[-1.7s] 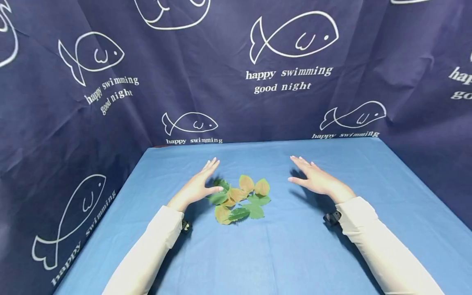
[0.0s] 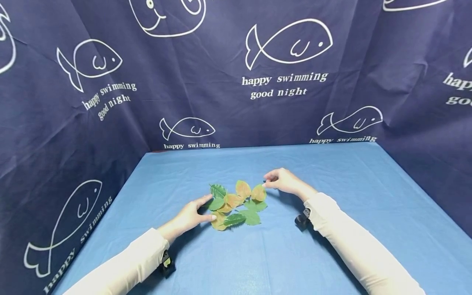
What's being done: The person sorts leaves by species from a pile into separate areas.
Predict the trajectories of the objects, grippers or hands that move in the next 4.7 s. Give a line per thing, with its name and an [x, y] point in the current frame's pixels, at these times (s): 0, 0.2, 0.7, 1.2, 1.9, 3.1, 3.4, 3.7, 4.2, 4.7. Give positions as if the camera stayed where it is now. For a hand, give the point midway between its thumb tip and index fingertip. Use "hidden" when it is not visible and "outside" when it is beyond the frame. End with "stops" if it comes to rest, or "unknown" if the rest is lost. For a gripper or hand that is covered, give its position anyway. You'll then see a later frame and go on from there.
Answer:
yellow leaf: [259, 193] [259, 193] [259, 193] [258, 193] [259, 192] [263, 186] [267, 182] [271, 178] [278, 176] [290, 167]
right hand: [268, 182] [268, 184] [266, 187] [267, 190] [268, 189] [273, 183] [276, 179] [281, 176] [288, 173] [300, 165]

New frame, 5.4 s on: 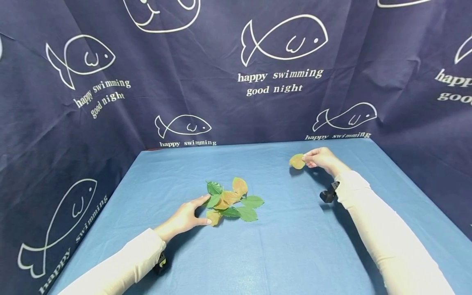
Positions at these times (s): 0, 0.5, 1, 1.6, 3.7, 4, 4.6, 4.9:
yellow leaf: [297, 161] [307, 157] [318, 155] [331, 156] [336, 159] stops
right hand: [307, 159] [316, 155] [326, 155] [339, 156] [351, 153] [347, 147] [341, 142] [338, 142]

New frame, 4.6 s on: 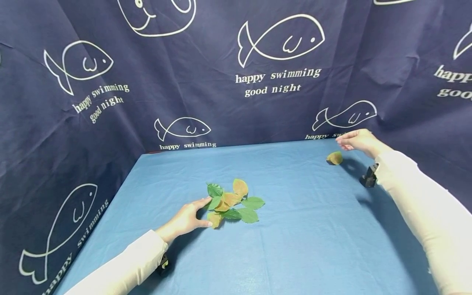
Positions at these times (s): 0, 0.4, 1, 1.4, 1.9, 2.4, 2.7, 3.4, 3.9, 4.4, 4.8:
right hand: [341, 141] [338, 141] [318, 144] [308, 147] [294, 151] [279, 162] [268, 166] [251, 175] [246, 182] [247, 187] [248, 189]

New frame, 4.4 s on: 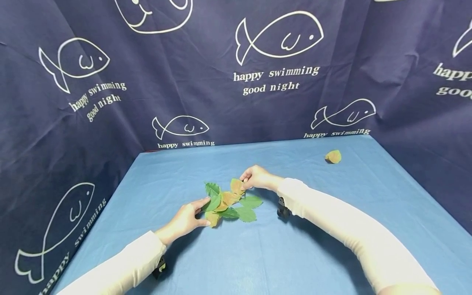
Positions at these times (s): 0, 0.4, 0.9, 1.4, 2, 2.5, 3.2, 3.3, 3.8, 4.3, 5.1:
yellow leaf: [237, 186] [237, 189] [234, 189] [235, 187] [236, 184] [238, 182] [241, 180] [241, 180] [247, 178] [256, 169] [281, 146]
right hand: [246, 186] [246, 188] [243, 185] [243, 184] [245, 181] [246, 178] [249, 176] [249, 176] [256, 174] [265, 166] [293, 144]

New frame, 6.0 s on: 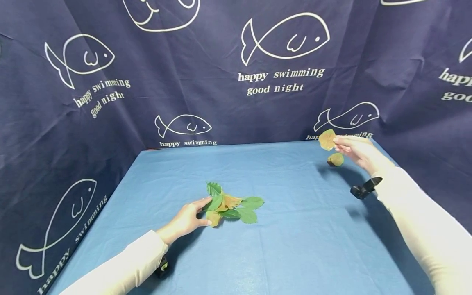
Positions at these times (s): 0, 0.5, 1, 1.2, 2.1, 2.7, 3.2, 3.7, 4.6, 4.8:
yellow leaf: [327, 140] [336, 146] [341, 153] [344, 157] [344, 167] [348, 172] stops
right hand: [341, 141] [350, 146] [355, 154] [357, 158] [356, 168] [359, 174] [361, 177] [365, 170] [346, 161] [339, 161]

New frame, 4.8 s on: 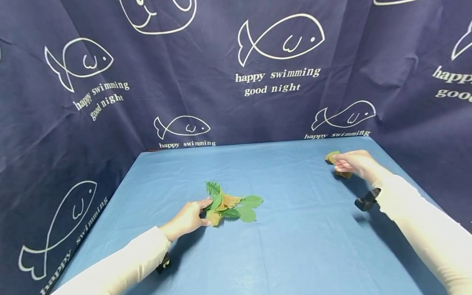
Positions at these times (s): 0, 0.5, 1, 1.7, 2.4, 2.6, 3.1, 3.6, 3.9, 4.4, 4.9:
right hand: [336, 159] [321, 158] [308, 161] [294, 168] [279, 176] [274, 175] [254, 179] [235, 188] [233, 196] [236, 201] [237, 196]

